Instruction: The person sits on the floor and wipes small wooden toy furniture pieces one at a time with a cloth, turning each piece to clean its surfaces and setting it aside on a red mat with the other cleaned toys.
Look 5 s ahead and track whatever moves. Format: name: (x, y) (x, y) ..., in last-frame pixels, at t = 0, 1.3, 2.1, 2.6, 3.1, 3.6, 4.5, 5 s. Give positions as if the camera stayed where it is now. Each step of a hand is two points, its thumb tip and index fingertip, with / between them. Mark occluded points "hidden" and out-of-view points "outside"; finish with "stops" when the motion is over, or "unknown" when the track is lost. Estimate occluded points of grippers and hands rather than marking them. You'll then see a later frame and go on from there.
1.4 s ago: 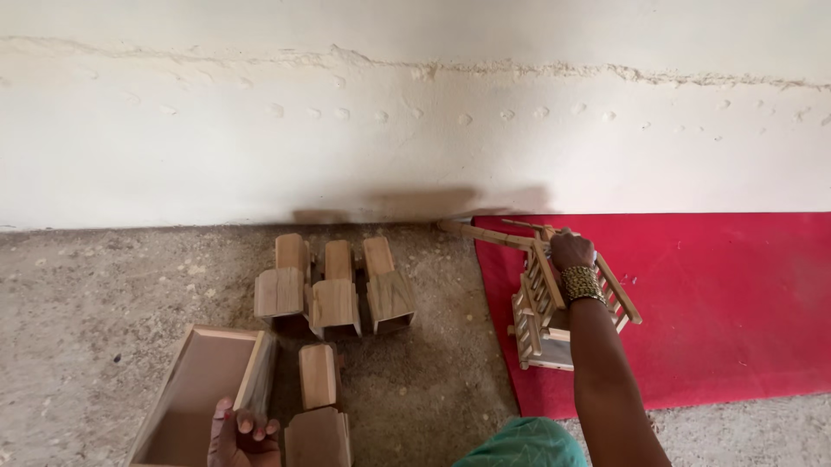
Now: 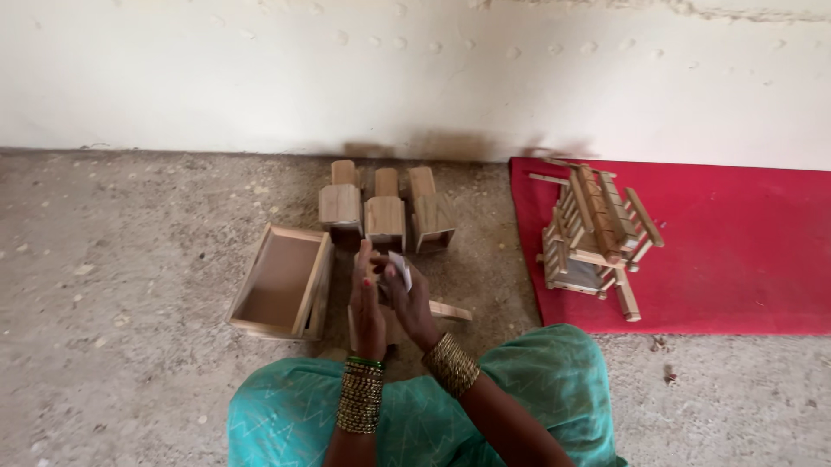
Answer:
small white cloth: (400, 270) (417, 335) (590, 230) (720, 200) (481, 267) (440, 311) (451, 314) (444, 335)
pale grooved wooden stick: (413, 304) (307, 295) (362, 280) (390, 292) (402, 309) (390, 302) (367, 298) (348, 307)
pale grooved wooden stick: hidden hidden (604, 203) (680, 159) (465, 286) (414, 289) (354, 272) (333, 288)
left hand: (366, 283)/(361, 247) (296, 284)/(313, 278) (389, 287)/(387, 281) (416, 284)/(416, 277) (420, 290)/(414, 267) (405, 282)/(397, 259) (338, 272)/(336, 250) (304, 285)/(300, 271)
right hand: (389, 268)/(386, 253) (401, 373)/(394, 359) (596, 237)/(627, 233) (709, 172)/(725, 172) (488, 244)/(474, 231) (426, 295)/(423, 293) (436, 328)/(435, 316) (439, 327)/(442, 301)

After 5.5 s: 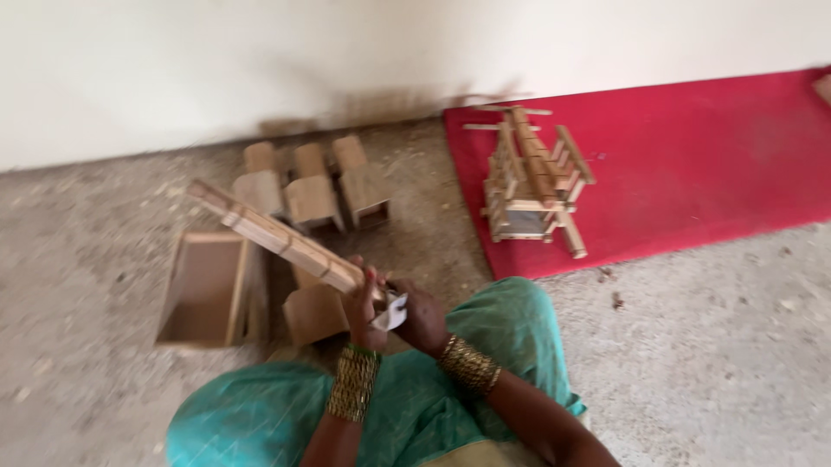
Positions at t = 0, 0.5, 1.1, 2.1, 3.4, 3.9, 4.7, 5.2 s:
small white cloth: (391, 311) (504, 179) (518, 146) (428, 227) (603, 229) (625, 220) (362, 234) (344, 232)
pale grooved wooden stick: (299, 254) (331, 271) (351, 264) (319, 261) (630, 154) (573, 202) stops
pale grooved wooden stick: (286, 236) (307, 234) (338, 214) (304, 216) (611, 168) (581, 198) stops
reddish grooved wooden stick: hidden hidden hidden (418, 206) (391, 217) (387, 212) (350, 231) (309, 257)
reddish grooved wooden stick: hidden hidden hidden (399, 163) (407, 209) stops
left hand: (370, 274)/(360, 260) (368, 283)/(367, 283) (391, 282)/(383, 272) (369, 278)/(358, 265) (418, 247)/(377, 231) (409, 236)/(387, 226) (340, 251)/(336, 205) (338, 236)/(347, 226)
right hand: (378, 315)/(386, 285) (535, 171)/(537, 172) (515, 151)/(532, 168) (412, 239)/(426, 242) (592, 237)/(616, 218) (633, 208)/(638, 200) (365, 229)/(359, 211) (344, 246)/(336, 239)

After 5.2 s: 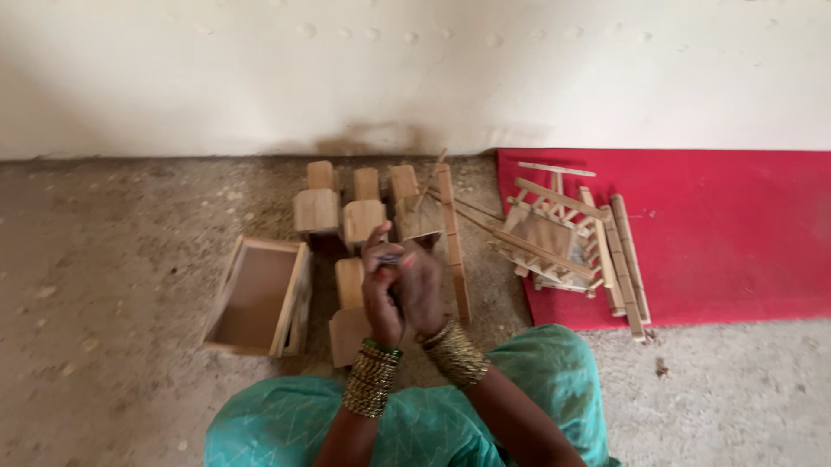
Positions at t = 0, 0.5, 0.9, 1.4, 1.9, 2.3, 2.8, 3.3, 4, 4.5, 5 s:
small white cloth: (392, 261) (411, 305) (520, 293) (651, 277) (463, 189) (447, 165) (397, 286) (405, 318) (648, 283) (656, 263) (592, 267)
reddish grooved wooden stick: (356, 281) (318, 297) (655, 192) (620, 266) stops
reddish grooved wooden stick: (454, 244) (454, 244) (454, 244) (454, 244) (454, 244) (456, 256) (403, 275) (342, 297) (652, 205) (634, 254) (663, 285)
left hand: (395, 268)/(403, 258) (225, 303)/(271, 295) (310, 263)/(317, 247) (351, 269)/(352, 262) (364, 266)/(370, 259) (381, 262)/(388, 255) (414, 276)/(370, 242) (277, 277)/(290, 275) (288, 265)/(282, 237) (333, 265)/(327, 244) (423, 285)/(425, 268)
right hand: (390, 274)/(383, 266) (411, 305)/(415, 292) (608, 271)/(645, 264) (646, 267)/(657, 283) (458, 193)/(474, 186) (437, 184)/(452, 180) (403, 275)/(391, 274) (409, 309)/(418, 304) (628, 284)/(655, 286) (647, 256)/(650, 281) (524, 248)/(537, 248)

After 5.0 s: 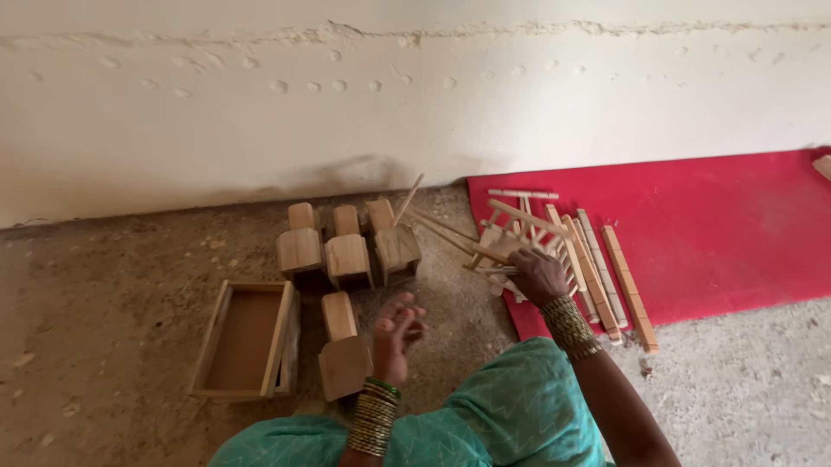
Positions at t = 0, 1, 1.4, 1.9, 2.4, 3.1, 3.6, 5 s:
small white cloth: (564, 279) (399, 304) (400, 182) (435, 182) (382, 265) hidden hidden hidden
wooden toy cart with slatted bed: (517, 246) (399, 290) (440, 320) (429, 330) (412, 313) (421, 285) (647, 259) (644, 281)
wooden toy cart with grey bed: (545, 266) (545, 266) (545, 266) (545, 266) (545, 266) (545, 266) (545, 266) (439, 298)
left hand: (407, 312)/(409, 296) (362, 310)/(373, 289) (398, 311)/(415, 300) (376, 314)/(396, 301) (350, 318)/(373, 302) (385, 317)/(385, 289) (432, 315)/(410, 274) (394, 311)/(400, 292)
right hand: (500, 267)/(513, 266) (388, 341)/(378, 305) (422, 200)/(428, 166) (437, 191)/(433, 190) (397, 296)/(393, 264) (465, 316)/(457, 301) (627, 264)/(637, 264) (424, 352)/(432, 344)

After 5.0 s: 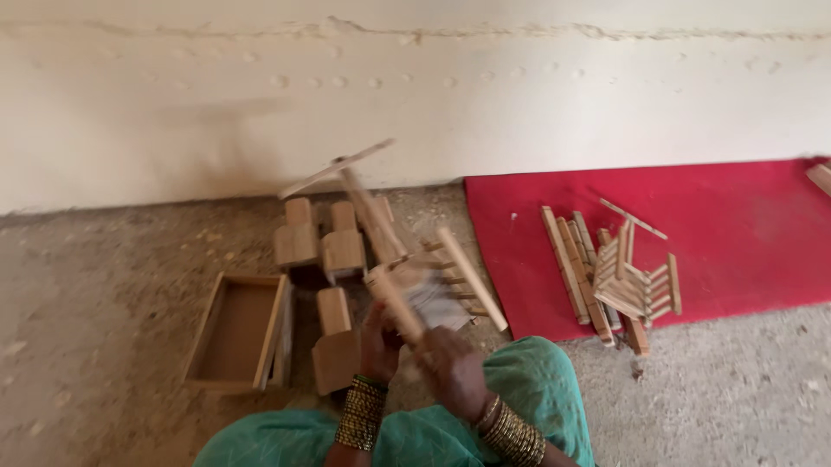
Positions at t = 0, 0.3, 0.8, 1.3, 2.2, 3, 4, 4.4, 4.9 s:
small white cloth: hidden (401, 339) (406, 275) (452, 178) hidden hidden (388, 307) (421, 301) (433, 326)
wooden toy cart with grey bed: (431, 296) (418, 300) (426, 299) (457, 328) (427, 283) (554, 269) stops
wooden toy truck cab with brown roof: (336, 345) (336, 345) (336, 345) (336, 345) (336, 345) (336, 345) (357, 332) (405, 328) (431, 342)
left hand: (386, 308)/(393, 289) (374, 301)/(378, 287) (373, 301)/(378, 289) (413, 318)/(410, 320) (393, 309)/(381, 288) (379, 314)/(358, 289) (375, 296)/(374, 323) (397, 301)/(396, 329) (445, 346)/(430, 345)
right hand: (415, 350)/(423, 341) (422, 307)/(420, 285) (393, 319)/(383, 293) (473, 171)/(481, 164) (429, 313)/(435, 315) (526, 254)/(542, 257) (397, 312)/(398, 297) (428, 305)/(423, 298) (427, 305)/(448, 284)

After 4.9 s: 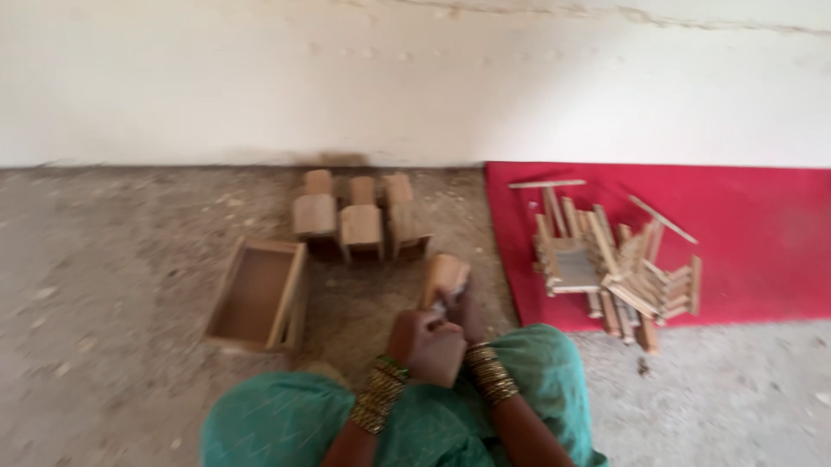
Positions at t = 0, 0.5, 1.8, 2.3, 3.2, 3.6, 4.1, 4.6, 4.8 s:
small white cloth: (444, 307) (453, 300) (506, 246) (479, 298) (457, 297) (418, 292) (429, 292) (450, 317) (412, 333)
wooden toy truck cab with brown roof: (441, 322) (415, 317) (524, 222) stops
pale wooden toy truck cab: (406, 217) (406, 217) (406, 217) (406, 217) (422, 255) (425, 274) (430, 279) (427, 284) (409, 282)
left hand: (455, 327)/(440, 325) (397, 291)/(396, 309) (409, 298)/(407, 282) (423, 291)/(413, 265) (413, 268)/(412, 240) (435, 310)/(416, 266) (432, 295)/(405, 265) (413, 279)/(405, 269) (387, 281)/(381, 279)
right hand: (440, 286)/(462, 268) (471, 290)/(463, 291) (522, 226)/(515, 223) (495, 262)/(489, 257) (479, 260)/(472, 261) (423, 289)/(432, 268) (431, 273)/(433, 266) (445, 278)/(438, 271) (419, 303)/(418, 278)

